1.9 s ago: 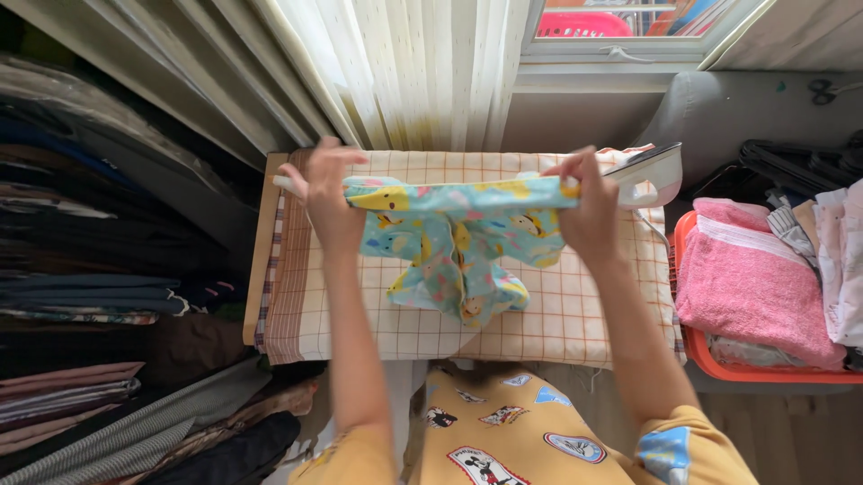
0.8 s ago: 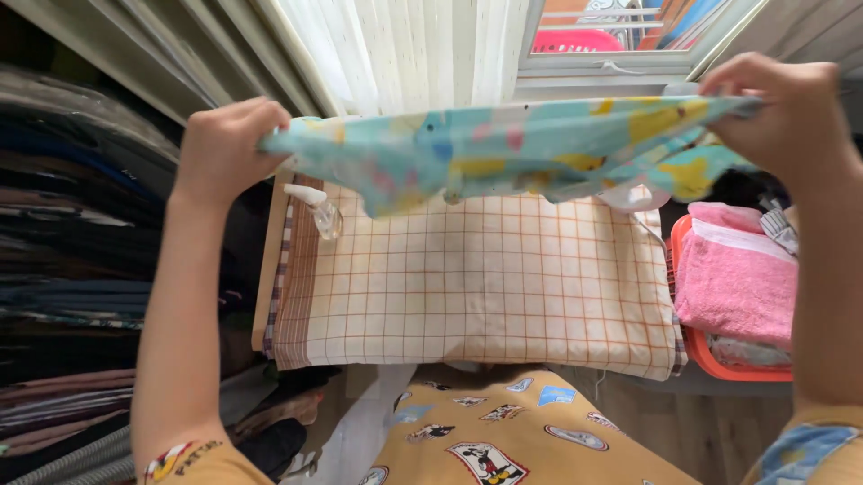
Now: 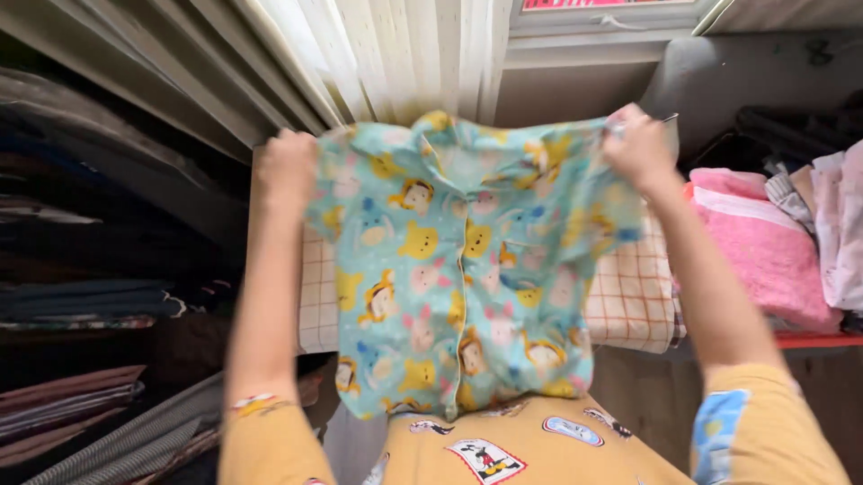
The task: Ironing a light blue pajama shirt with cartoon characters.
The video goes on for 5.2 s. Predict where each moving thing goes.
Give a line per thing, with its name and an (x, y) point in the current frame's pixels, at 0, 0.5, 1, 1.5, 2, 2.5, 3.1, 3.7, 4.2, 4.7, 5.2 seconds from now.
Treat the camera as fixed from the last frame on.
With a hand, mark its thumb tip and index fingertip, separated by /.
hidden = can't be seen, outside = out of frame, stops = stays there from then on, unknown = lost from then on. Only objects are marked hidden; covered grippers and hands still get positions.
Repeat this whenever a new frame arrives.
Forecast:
light blue cartoon pajama shirt: (465, 263) (469, 238) (453, 240) (449, 231) (447, 236) (449, 235) (466, 243) (460, 241) (464, 246) (473, 252) (476, 254)
left hand: (311, 144)/(310, 148) (463, 184)/(451, 182) (468, 204)/(462, 191) (461, 179)/(450, 176) (451, 203)/(450, 192) (472, 175)/(462, 168) (494, 154)/(496, 165) (376, 224)/(365, 219) (355, 355)/(347, 352) (350, 359)/(364, 344) (366, 353)/(351, 354)
right hand: (605, 129)/(614, 122) (512, 177)/(519, 172) (512, 177)/(503, 163) (478, 157)/(476, 151) (479, 163)/(481, 148) (561, 214)/(564, 220) (637, 201)/(626, 197) (579, 284)/(583, 283) (562, 332)/(561, 325) (596, 387)/(592, 360) (608, 368)/(613, 375)

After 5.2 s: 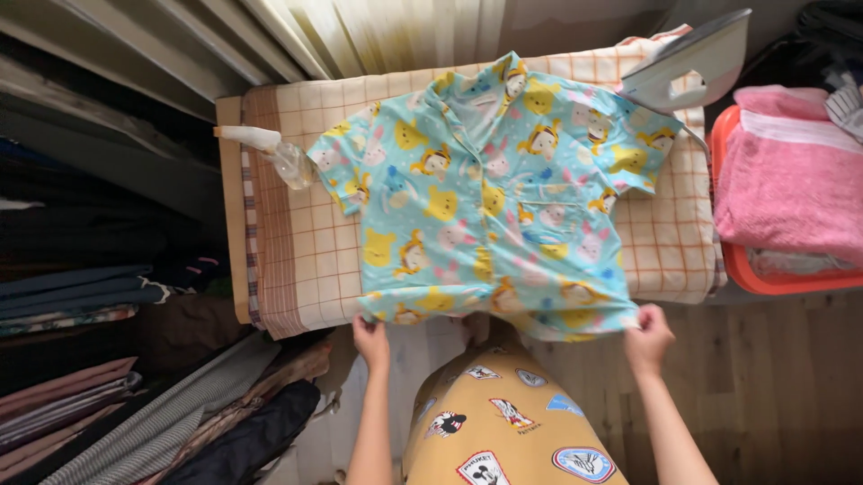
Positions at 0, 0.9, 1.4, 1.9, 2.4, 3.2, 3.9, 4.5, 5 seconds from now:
light blue cartoon pajama shirt: (488, 202) (497, 216) (492, 217) (490, 216) (495, 263) (492, 177) (489, 199) stops
left hand: (378, 312)/(363, 314) (365, 347)/(368, 335) (356, 245)/(373, 248) (355, 234)/(363, 247) (296, 236)/(317, 242) (366, 193)/(352, 198) (368, 290)/(373, 291) (335, 195)/(349, 190) (318, 173)/(326, 180)
right hand: (631, 313)/(637, 320) (640, 326)/(649, 319) (619, 225)/(617, 234) (614, 231)/(613, 233) (672, 218)/(642, 228) (606, 193)/(605, 199) (615, 284)/(607, 289) (626, 171)/(612, 169) (639, 150)/(640, 155)

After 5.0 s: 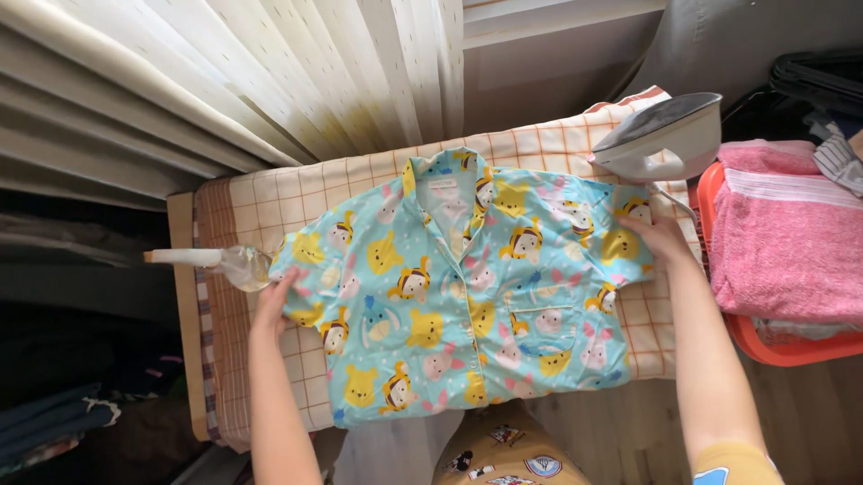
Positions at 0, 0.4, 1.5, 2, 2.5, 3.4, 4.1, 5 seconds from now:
light blue cartoon pajama shirt: (469, 290) (474, 266) (474, 266) (474, 266) (474, 266) (474, 266) (470, 247) (465, 250)
white and pink iron: (662, 139) (662, 139) hidden hidden hidden (600, 243) (609, 229) (551, 208)
clear spray bottle: (235, 264) (235, 264) (312, 387) (454, 348) (270, 361) (228, 204) (236, 187) (236, 187)
left hand: (288, 270)/(298, 270) (256, 272)/(188, 281) (340, 350)/(337, 344) (489, 319)/(478, 317) (280, 326)/(284, 333) (247, 241)/(194, 256) (484, 152)/(479, 159) (471, 137)/(465, 142)
right hand: (631, 216)/(632, 218) (658, 188)/(707, 166) unknown

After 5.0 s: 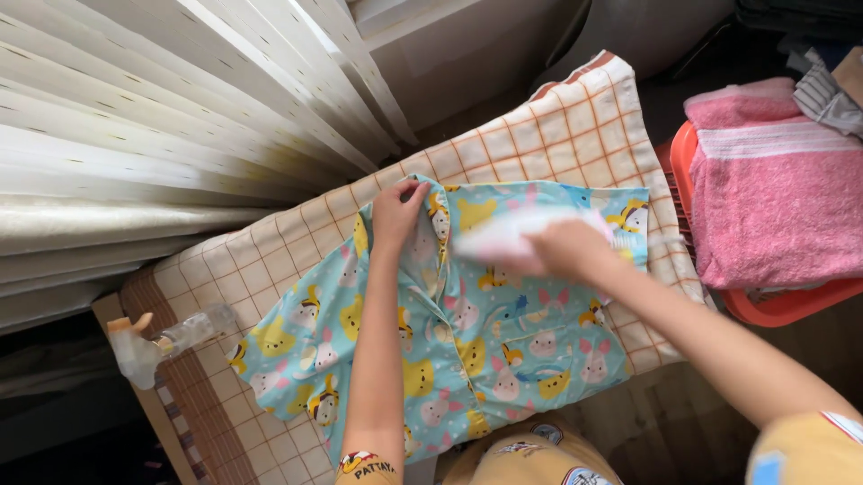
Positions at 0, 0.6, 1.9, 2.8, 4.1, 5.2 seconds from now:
white and pink iron: (529, 240) (523, 202) (567, 226) (536, 278) (527, 266) (611, 268)
left hand: (426, 183)/(421, 185) (457, 289)/(448, 282) (455, 286)/(438, 275) (452, 276)/(447, 279) (446, 285)/(439, 293) (442, 287)/(434, 289)
right hand: (509, 266)/(529, 246) (499, 213)/(544, 207) (559, 241)/(586, 226) (528, 310)/(552, 285) (514, 289)/(540, 270) (607, 263)/(623, 246)

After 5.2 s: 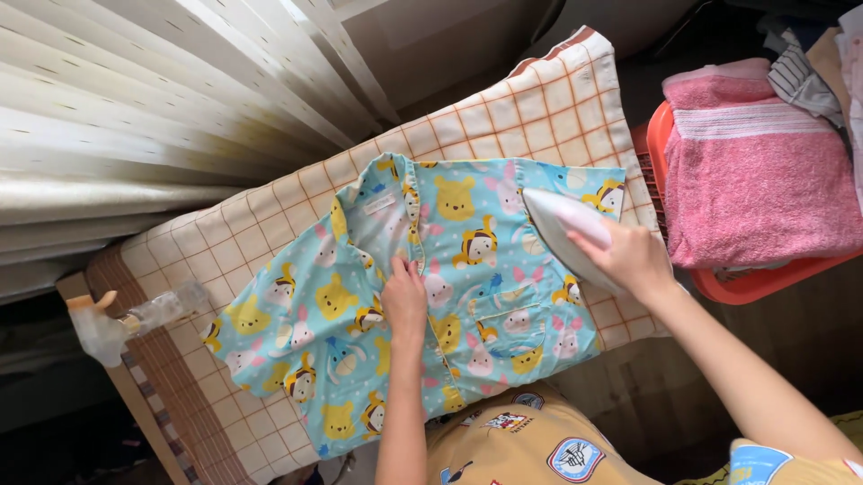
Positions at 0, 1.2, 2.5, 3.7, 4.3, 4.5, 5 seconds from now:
light blue cartoon pajama shirt: (425, 299) (425, 299) (388, 306) (381, 305) (379, 309) (383, 308) (379, 302)
white and pink iron: (577, 240) (510, 261) (490, 193) (332, 332) (339, 283) (345, 290) (312, 340)
clear spray bottle: (144, 317) (144, 317) (144, 317) (113, 289) (123, 290) stops
left hand: (413, 262)/(405, 264) (306, 271)/(282, 257) (244, 278)/(233, 280) (177, 284)/(129, 295) (196, 296)/(194, 296) stops
right hand: (572, 234)/(589, 219) (503, 287)/(521, 261) (326, 200)/(340, 199) (336, 350)/(324, 320) (330, 277)/(317, 241) (333, 285)/(324, 249) (291, 346)/(284, 312)

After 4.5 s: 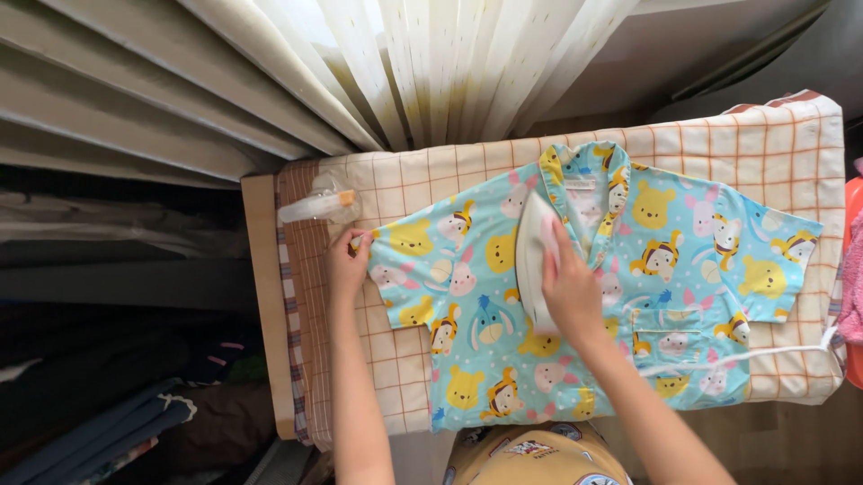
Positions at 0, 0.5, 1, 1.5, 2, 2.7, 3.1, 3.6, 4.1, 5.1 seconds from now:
light blue cartoon pajama shirt: (587, 290) (581, 283) (573, 291) (596, 296) (601, 292) (610, 302) (614, 297) (614, 295) (601, 295) (610, 290)
white and pink iron: (545, 263) (498, 302) (484, 218) (511, 294) (511, 294) (511, 294) (511, 294) (511, 294) (511, 294) (502, 284)
left hand: (370, 232)/(365, 234) (370, 230)/(365, 233) (369, 229)/(362, 232) (522, 214)/(516, 216) (532, 169)/(538, 180) (523, 188)/(527, 195) (558, 195)/(533, 179) (554, 173)/(536, 173) (635, 168)/(622, 174) (429, 206)/(428, 204)
right hand: (545, 253)/(556, 216) (492, 299)/(496, 264) (475, 209)/(487, 184) (634, 172)/(640, 181) (626, 167)/(622, 178) (650, 164)/(635, 180) (644, 190)/(643, 171) (622, 172)/(628, 172) (738, 196)/(749, 204) (507, 305)/(522, 270)

